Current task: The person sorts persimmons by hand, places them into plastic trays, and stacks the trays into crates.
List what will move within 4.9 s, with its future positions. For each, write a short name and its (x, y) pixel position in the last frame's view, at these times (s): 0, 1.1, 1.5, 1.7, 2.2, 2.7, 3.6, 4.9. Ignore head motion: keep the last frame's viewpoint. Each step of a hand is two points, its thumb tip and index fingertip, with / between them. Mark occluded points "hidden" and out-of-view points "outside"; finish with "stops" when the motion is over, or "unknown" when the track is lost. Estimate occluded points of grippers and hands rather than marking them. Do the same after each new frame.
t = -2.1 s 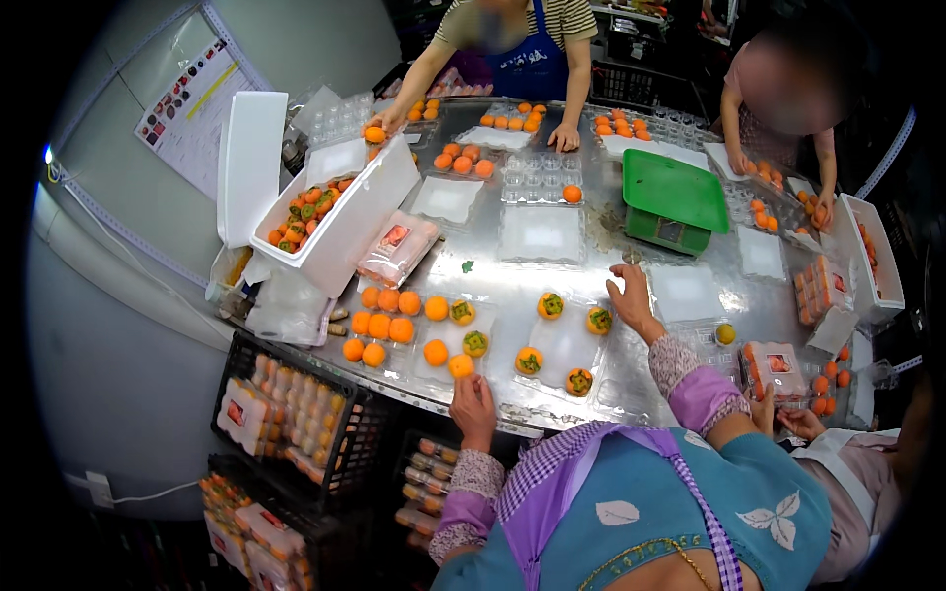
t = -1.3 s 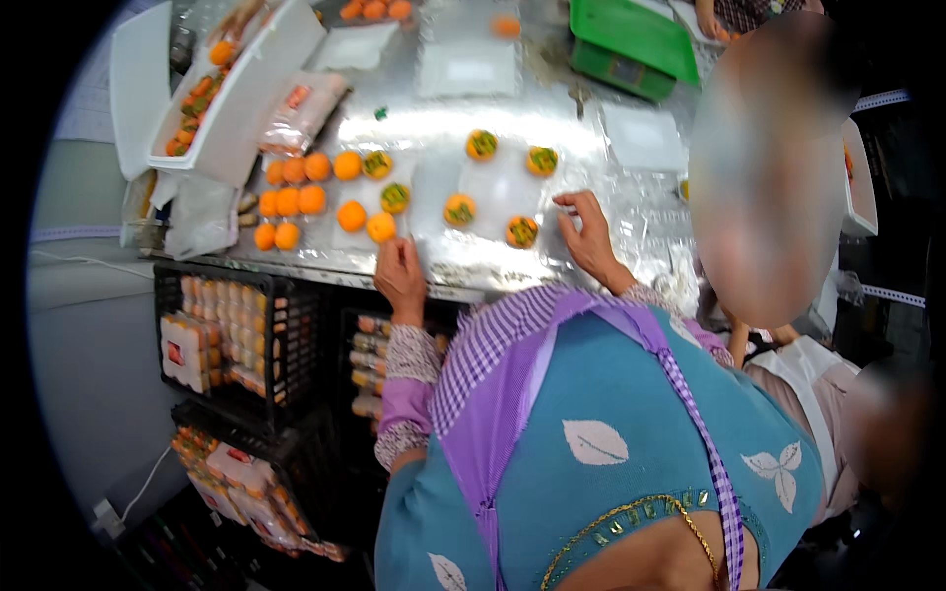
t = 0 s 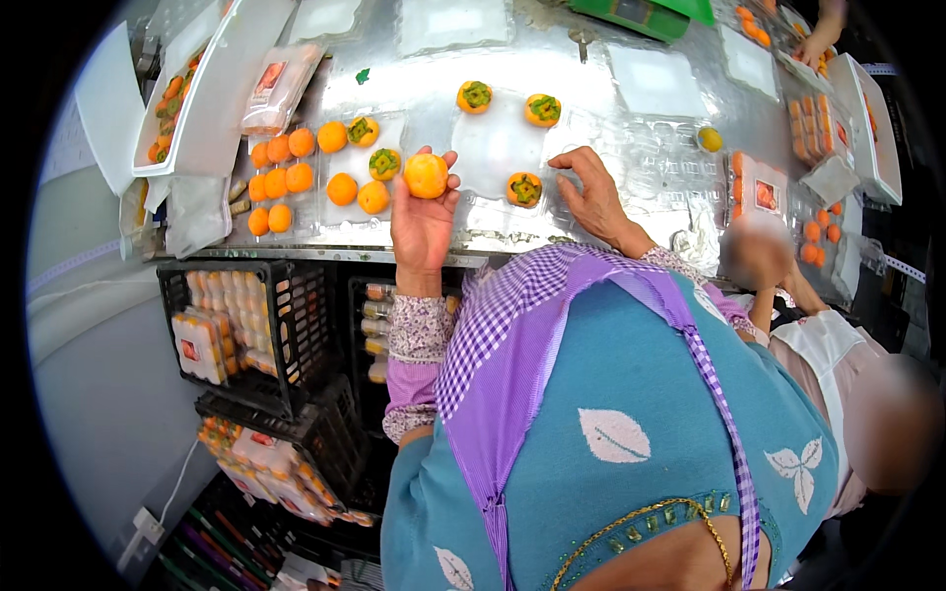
yellow-orange persimmon: (426, 176) (452, 189) (399, 206) (368, 214) (298, 218) stops
left hand: (400, 175)/(427, 148) (477, 199)/(445, 171) (425, 209)/(382, 194) (391, 212)/(352, 206) (312, 213)/(283, 219) (311, 214)/(282, 218) (477, 217)/(467, 206) (525, 212)/(510, 173)
right hand: (563, 180)/(557, 165) (560, 183)/(552, 168) (559, 185)/(551, 169) (558, 185)/(550, 169) (561, 186)/(553, 170) (548, 191)/(539, 177) (556, 192)/(551, 169) (524, 183)/(505, 180)

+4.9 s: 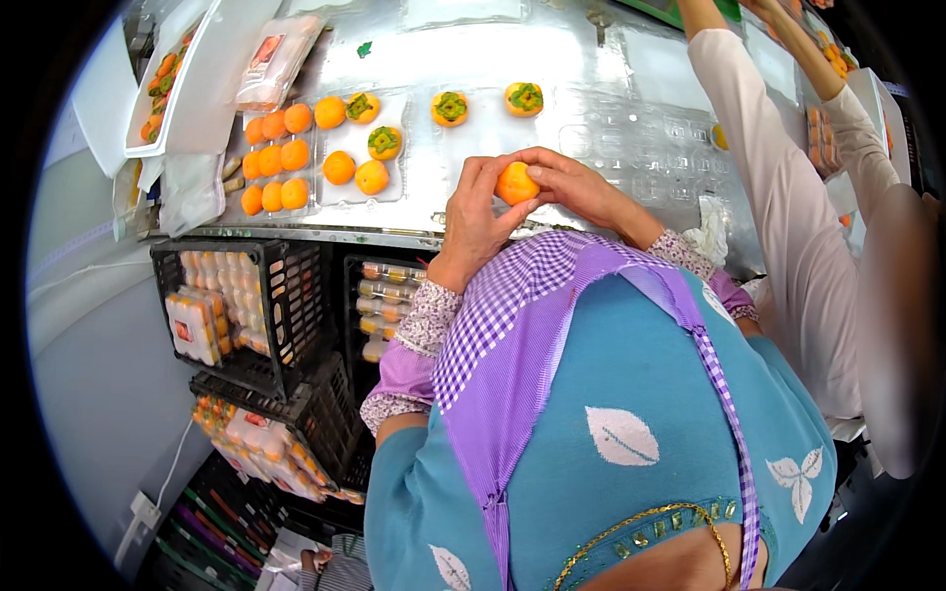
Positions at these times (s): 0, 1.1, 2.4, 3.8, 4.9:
orange persimmon with green calyx: (516, 183) (514, 183) (454, 185) (422, 177) (422, 177)
orange persimmon: (338, 167) (340, 166) (414, 209) (423, 210) (423, 210)
small yellow persimmon: (371, 177) (371, 177) (371, 177) (435, 135) (643, 96)
small yellow persimmon with green calyx: (384, 143) (384, 143) (384, 143) (375, 170) (604, 95)
left hand: (530, 199)/(516, 158) (352, 163)/(324, 167) (438, 211)/(406, 189) (395, 177)/(362, 152) (598, 109)/(610, 78)
right hand: (530, 169)/(510, 164) (520, 177)/(503, 165) (452, 193)/(443, 169) (437, 156)/(427, 116) (633, 111)/(653, 86)

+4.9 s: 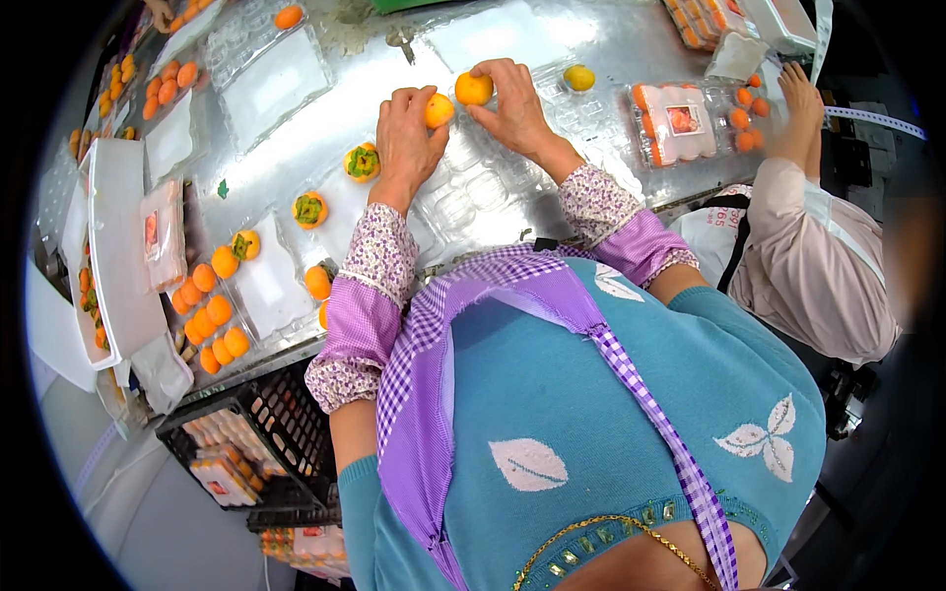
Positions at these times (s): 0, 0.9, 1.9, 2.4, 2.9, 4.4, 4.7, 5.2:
yellow-orange persimmon: (225, 262) (228, 259) (401, 125) (403, 133) stops
yellow persimmon with green calyx: (245, 245) (245, 245) (245, 245) (245, 245) (241, 251) (431, 169) stops
yellow-orange persimmon with green calyx: (309, 210) (309, 210) (309, 210) (309, 210) (305, 215) (493, 129) stops
left hand: (441, 124)/(435, 89) (234, 257)/(213, 243) (413, 145)/(388, 111) (357, 150)/(331, 122) (249, 248)/(234, 240) (439, 178)/(419, 153) (430, 182)/(409, 154) (335, 260)/(315, 247)
right hand: (474, 106)/(478, 71) (482, 109)/(473, 80) (488, 108)/(483, 86) (460, 126)/(450, 102) (318, 217)/(293, 205) (501, 125)/(498, 108) (501, 126)/(499, 105) (506, 124)/(508, 99)

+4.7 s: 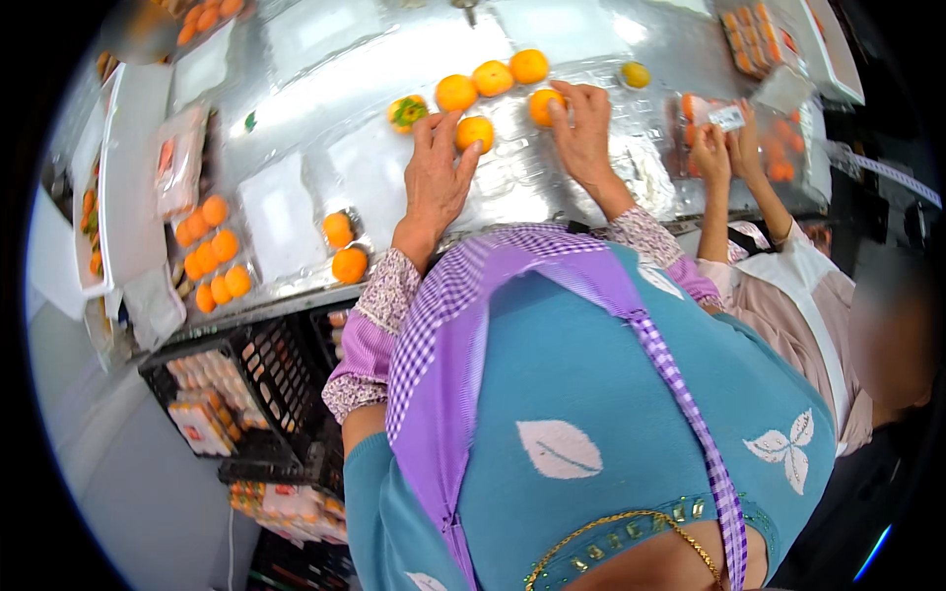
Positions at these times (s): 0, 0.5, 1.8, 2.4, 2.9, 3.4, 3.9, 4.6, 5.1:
orange persimmon with green calyx: (338, 229) (338, 229) (338, 229) (338, 229) (338, 229) (338, 229) (334, 221) (311, 250) (319, 239)
yellow-orange persimmon with green calyx: (408, 114) (408, 114) (488, 180) (506, 168) (512, 119) stops
left hand: (474, 147)/(458, 116) (360, 209)/(341, 192) (493, 185)/(480, 164) (507, 184)/(497, 149) (505, 126)/(495, 106) (360, 230)/(333, 215) (358, 221)/(325, 213) (311, 254)/(309, 252) (317, 244)/(324, 230)

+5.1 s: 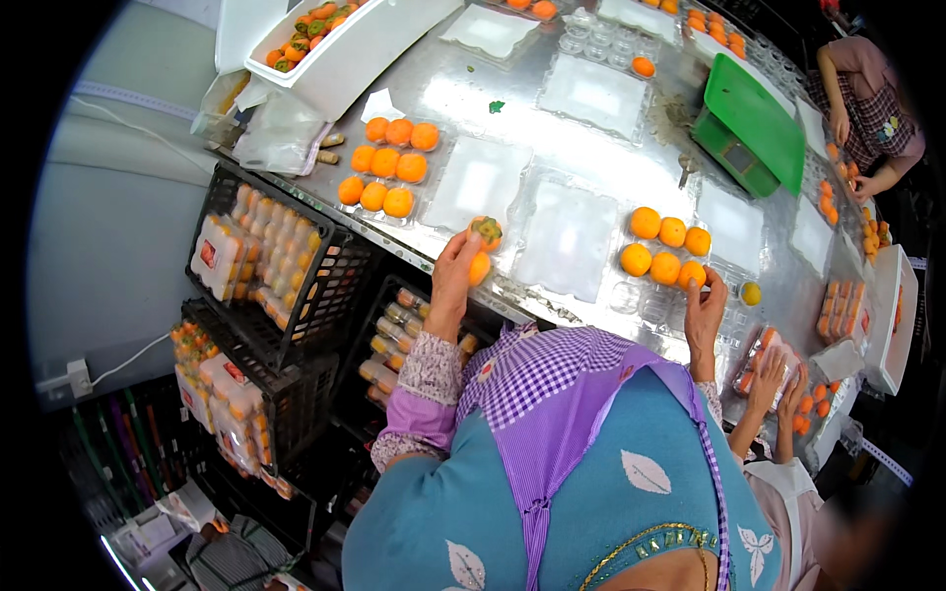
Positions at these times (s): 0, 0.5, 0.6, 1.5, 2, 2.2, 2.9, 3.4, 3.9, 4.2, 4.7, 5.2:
orange persimmon with green calyx: (485, 232) (421, 239) (406, 239) (381, 214) (376, 227) (382, 224) (410, 192) (405, 147) (394, 122) stops
orange persimmon: (479, 267) (420, 278) (410, 277) (391, 245) (385, 257) (388, 256) (409, 224) (408, 176) (401, 148) stops
clear plastic clamshell tray of persimmons: (433, 174) (421, 166) (407, 167) (390, 163) (386, 167) (392, 164) (437, 141) (431, 100) (424, 78) (423, 75) (430, 62) (430, 62)
left hand: (473, 233)/(480, 229) (401, 246)/(418, 221) (387, 249)/(405, 218) (373, 223)/(374, 221) (367, 235)/(372, 229) (371, 234)/(374, 227) (395, 197)/(407, 197) (392, 151)/(404, 151) (383, 127)/(396, 125) stops
right hand: (692, 281)/(705, 267) (693, 281)/(706, 267) (693, 281)/(706, 268) (524, 180)/(526, 170) (429, 160)/(435, 167) (432, 161)/(439, 169) (467, 157)/(480, 154) (444, 136)/(463, 119) (446, 151)/(455, 145) (478, 147)/(478, 160) (519, 128)/(518, 139) (518, 111)/(520, 113)

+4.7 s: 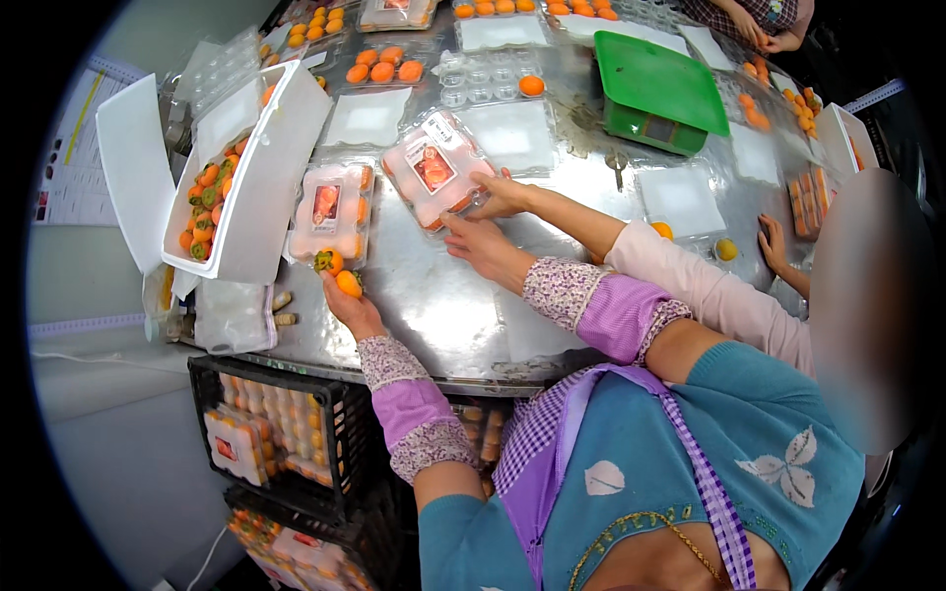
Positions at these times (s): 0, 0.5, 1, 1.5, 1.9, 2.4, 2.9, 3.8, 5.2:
orange persimmon with green calyx: (328, 262) (328, 262) (329, 259) (330, 251) (329, 252) (334, 247) (332, 249) (334, 244) (437, 213)
orange persimmon: (347, 284) (347, 284) (349, 280) (345, 273) (347, 274) (351, 269) (350, 270) (347, 266) (445, 242)
left hand: (320, 273)/(329, 260) (320, 273)/(328, 260) (320, 269)/(331, 256) (327, 254)/(336, 243) (321, 262)/(330, 250) (325, 257)/(334, 245) (325, 260)/(332, 248) (327, 248)/(335, 239) (438, 243)/(414, 243)
right hand: (444, 211)/(447, 218) (435, 197)/(437, 192) (432, 186)/(434, 157) (379, 230)/(375, 183) (360, 249)/(340, 226) (365, 242)/(348, 226) (371, 249)/(349, 237) (481, 303)/(461, 281) (679, 287)/(683, 269)

